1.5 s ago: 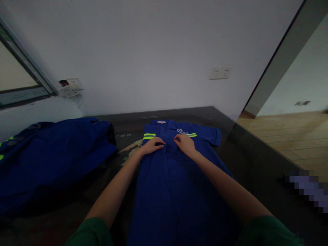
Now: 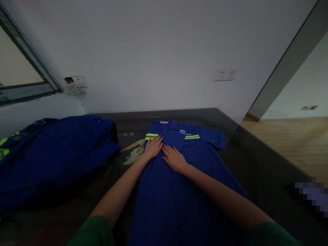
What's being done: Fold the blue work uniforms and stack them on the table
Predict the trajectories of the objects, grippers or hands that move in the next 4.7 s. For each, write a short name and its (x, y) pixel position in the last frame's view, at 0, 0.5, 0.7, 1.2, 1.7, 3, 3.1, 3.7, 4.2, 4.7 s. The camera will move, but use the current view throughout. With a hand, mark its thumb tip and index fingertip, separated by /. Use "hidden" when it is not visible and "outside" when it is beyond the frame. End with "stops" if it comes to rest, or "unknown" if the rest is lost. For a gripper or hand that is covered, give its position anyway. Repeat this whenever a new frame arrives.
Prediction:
left hand: (162, 144)/(164, 138) (166, 136)/(167, 131) (168, 136)/(167, 131) (170, 134)/(173, 127) (170, 138)/(172, 132) (170, 148)/(169, 147) (170, 148)/(169, 147) (166, 159)/(172, 150) (161, 149)/(165, 144) (155, 134)/(153, 129)
right hand: (163, 157)/(161, 149) (175, 138)/(174, 135) (176, 144)/(176, 137) (173, 146)/(170, 144) (174, 147)/(171, 145) (173, 157)/(169, 154) (174, 157)/(169, 154) (174, 161)/(169, 155) (170, 165)/(166, 158) (170, 165)/(166, 158)

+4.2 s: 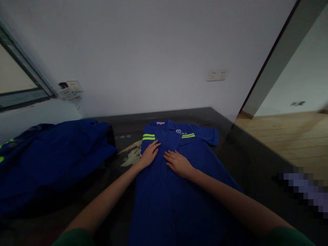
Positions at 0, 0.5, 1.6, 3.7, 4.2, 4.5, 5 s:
blue short-sleeved work shirt with reflective stripes: (174, 169) (174, 169) (174, 169) (171, 170) (168, 180) (167, 184) (166, 183)
left hand: (158, 149)/(162, 144) (152, 134)/(149, 130) (152, 131)/(150, 126) (179, 122)/(181, 120) (160, 136)/(159, 133) unknown

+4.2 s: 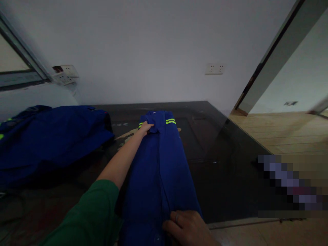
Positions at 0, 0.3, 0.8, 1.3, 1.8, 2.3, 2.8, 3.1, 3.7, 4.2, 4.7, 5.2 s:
blue short-sleeved work shirt with reflective stripes: (160, 162) (159, 164) (159, 164) (158, 161) (159, 158) (159, 155) (159, 154) (159, 154) (158, 152) stops
right hand: (168, 224)/(167, 230) (176, 233)/(174, 241) outside (172, 242)/(166, 236) (170, 137)/(167, 138) (158, 132)/(157, 133) (157, 131)/(157, 132) (158, 131)/(156, 130) (156, 132)/(155, 126) (160, 120)/(162, 116) (170, 119)/(171, 116) (169, 113)/(169, 114)

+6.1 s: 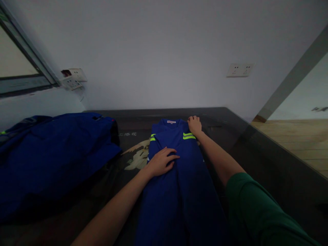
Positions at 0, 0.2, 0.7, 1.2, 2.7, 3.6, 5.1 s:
left hand: (173, 162)/(180, 158) (173, 162)/(180, 157) (172, 162)/(180, 158) (182, 200)/(200, 197) (183, 235)/(202, 242) (168, 138)/(168, 133) (168, 138)/(168, 134)
right hand: (187, 121)/(189, 119) (182, 128)/(183, 125) (188, 157)/(182, 149) outside unknown

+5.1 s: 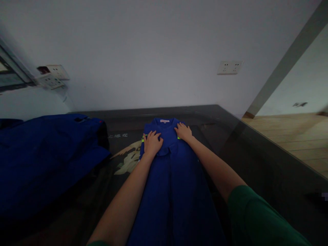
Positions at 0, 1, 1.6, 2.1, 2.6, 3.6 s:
left hand: (161, 138)/(161, 134) (161, 138)/(159, 132) (161, 138)/(160, 132) (162, 147)/(165, 140) (158, 171)/(164, 160) outside

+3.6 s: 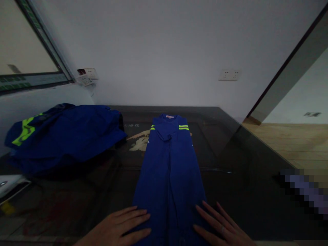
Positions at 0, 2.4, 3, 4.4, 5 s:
blue short-sleeved work shirt with reflective stripes: (170, 166) (170, 173) (171, 174) (170, 172) (169, 171)
left hand: (134, 234)/(153, 232) (157, 134)/(157, 133) (157, 134)/(156, 132) (153, 130)/(153, 128) (157, 129)/(156, 131)
right hand: (211, 245)/(195, 228) (183, 136)/(182, 132) (188, 134)/(186, 131) stops

